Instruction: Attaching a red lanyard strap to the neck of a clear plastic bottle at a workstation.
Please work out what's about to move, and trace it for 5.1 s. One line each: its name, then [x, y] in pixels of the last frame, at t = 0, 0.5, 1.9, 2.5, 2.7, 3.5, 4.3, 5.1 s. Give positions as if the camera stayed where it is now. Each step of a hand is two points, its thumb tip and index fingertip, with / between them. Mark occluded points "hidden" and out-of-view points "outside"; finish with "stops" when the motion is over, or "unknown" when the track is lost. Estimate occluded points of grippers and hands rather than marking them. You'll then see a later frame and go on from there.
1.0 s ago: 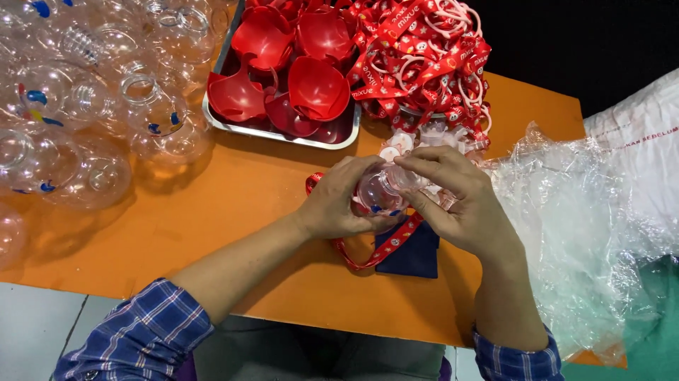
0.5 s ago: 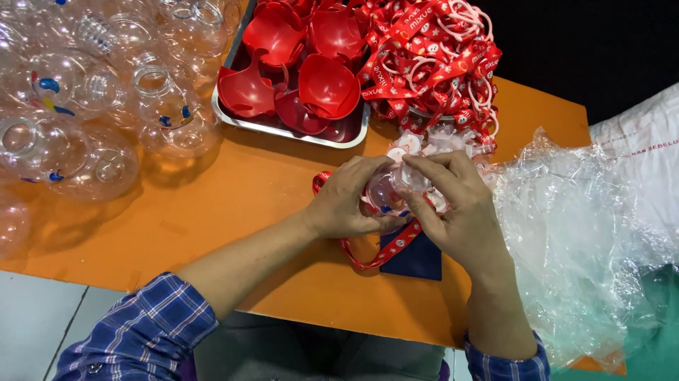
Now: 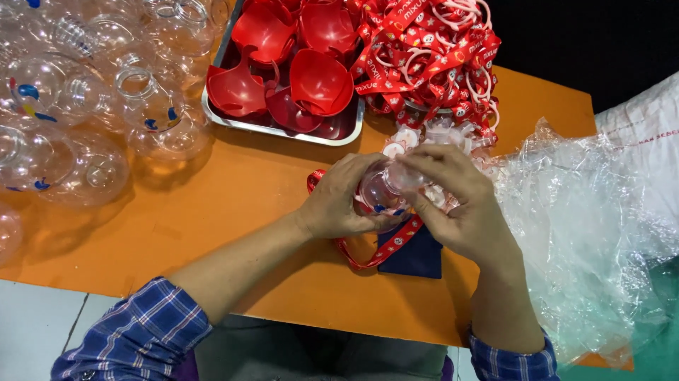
translucent bottle cap: [403, 176] [514, 166] hidden hidden hidden hidden hidden hidden
right hand: [402, 189]/[400, 156] [491, 161]/[512, 135] [412, 197]/[415, 192] [398, 201]/[401, 195] [400, 205]/[398, 191] [376, 198]/[402, 172] [386, 200]/[399, 170] [398, 217]/[394, 134]

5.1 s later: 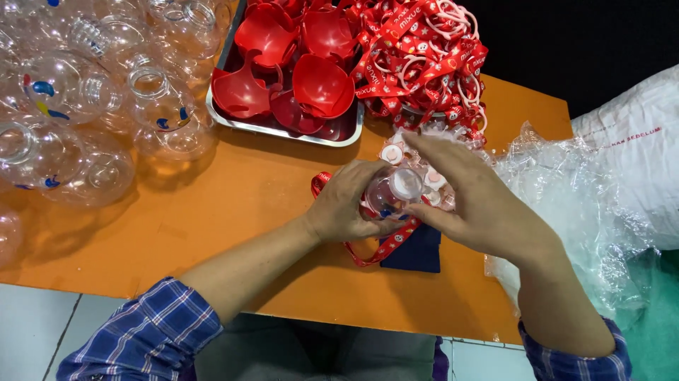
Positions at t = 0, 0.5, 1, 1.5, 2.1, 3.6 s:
clear plastic bottle with red base and lanyard: [388, 196] [389, 196] [390, 196] [386, 197] [401, 207] [411, 206]
white-topped bottle cap: [405, 183] [407, 185] [409, 185] [404, 185] [419, 183] hidden
left hand: [402, 229]/[394, 164] [401, 229]/[397, 165] [400, 229]/[397, 166] [397, 227]/[393, 167] [396, 245]/[407, 168] [380, 188]/[386, 160]
right hand: [406, 212]/[402, 135] [404, 202]/[407, 138] [398, 200]/[400, 138] [391, 211]/[422, 140] [431, 205]/[423, 169] [481, 202]/[424, 217]

